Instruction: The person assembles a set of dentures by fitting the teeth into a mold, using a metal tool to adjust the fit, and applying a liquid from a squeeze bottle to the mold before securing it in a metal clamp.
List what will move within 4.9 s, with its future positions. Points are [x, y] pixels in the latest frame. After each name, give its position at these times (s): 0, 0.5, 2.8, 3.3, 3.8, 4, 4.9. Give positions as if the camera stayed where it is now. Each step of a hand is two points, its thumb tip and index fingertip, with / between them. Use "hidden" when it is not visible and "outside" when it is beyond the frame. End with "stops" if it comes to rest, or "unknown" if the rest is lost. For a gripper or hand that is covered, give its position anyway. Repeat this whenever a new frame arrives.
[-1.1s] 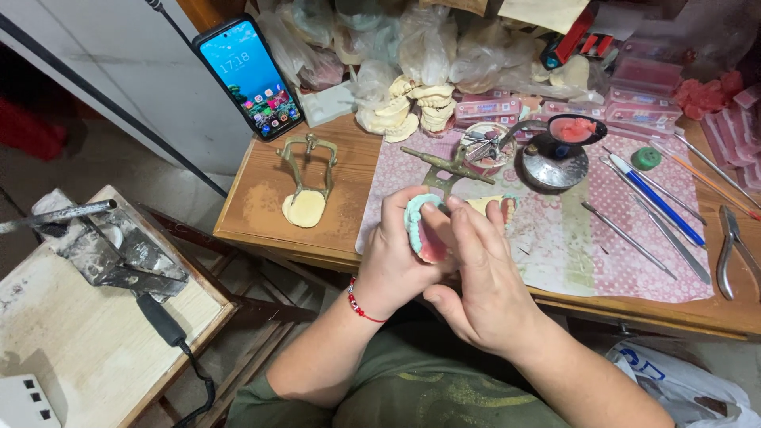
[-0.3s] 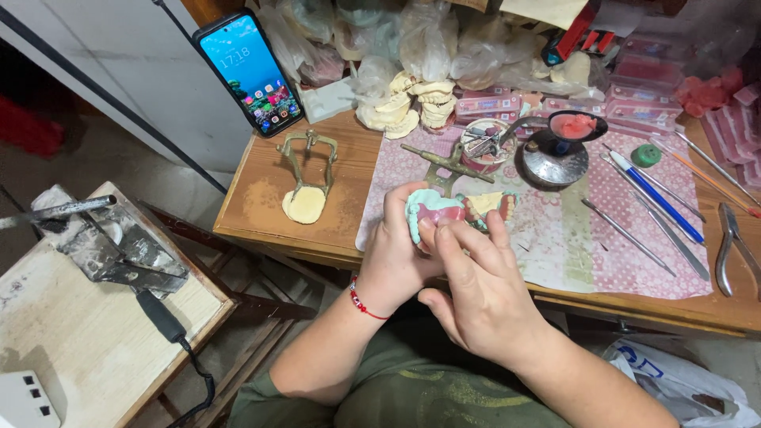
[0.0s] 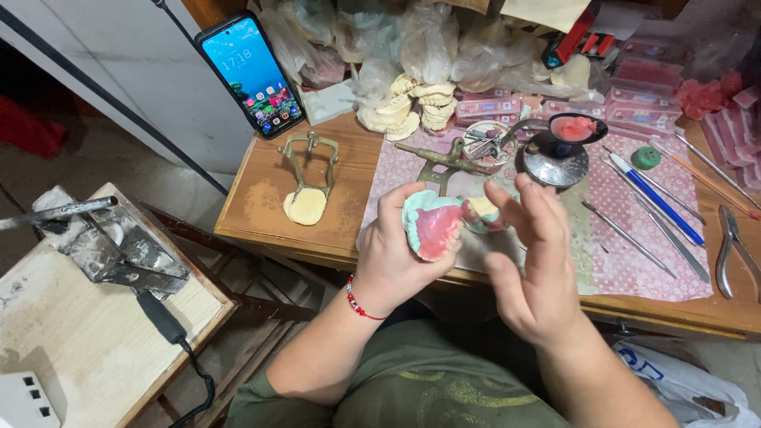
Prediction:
pink denture on mint-green cast with metal articulator arm: [433, 224] [435, 226] hidden [318, 199] [262, 226] [193, 265] [340, 255]
right hand: [488, 264]/[519, 194] [444, 272]/[453, 216] outside outside unknown

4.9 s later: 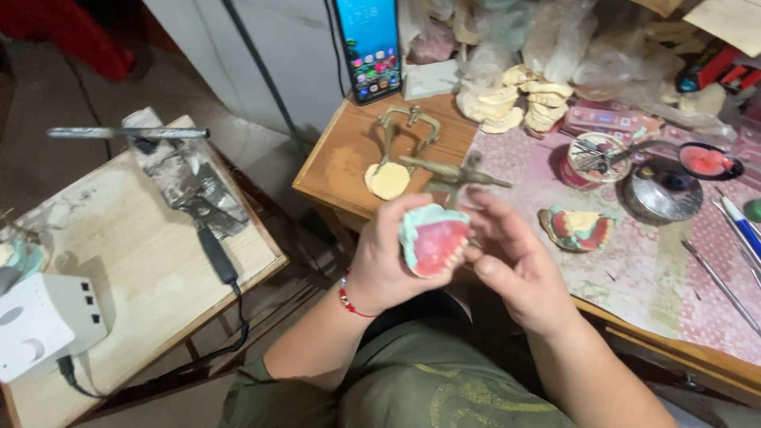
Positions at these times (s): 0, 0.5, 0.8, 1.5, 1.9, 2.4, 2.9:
pink denture on mint-green cast with metal articulator arm: [435, 237] [493, 252] [503, 252] [512, 252] [508, 236] [497, 232] [496, 224]
left hand: [450, 262]/[419, 197] [507, 284]/[495, 223] [505, 294]/[511, 224] [528, 288]/[518, 214] [518, 276]/[497, 206] [513, 279]/[497, 202] [509, 268]/[490, 191]
right hand: [477, 263]/[481, 193] [518, 263]/[523, 222] [527, 262]/[539, 219] [538, 262]/[543, 238] [517, 308]/[556, 249] [493, 297]/[518, 250] [503, 278]/[536, 248]

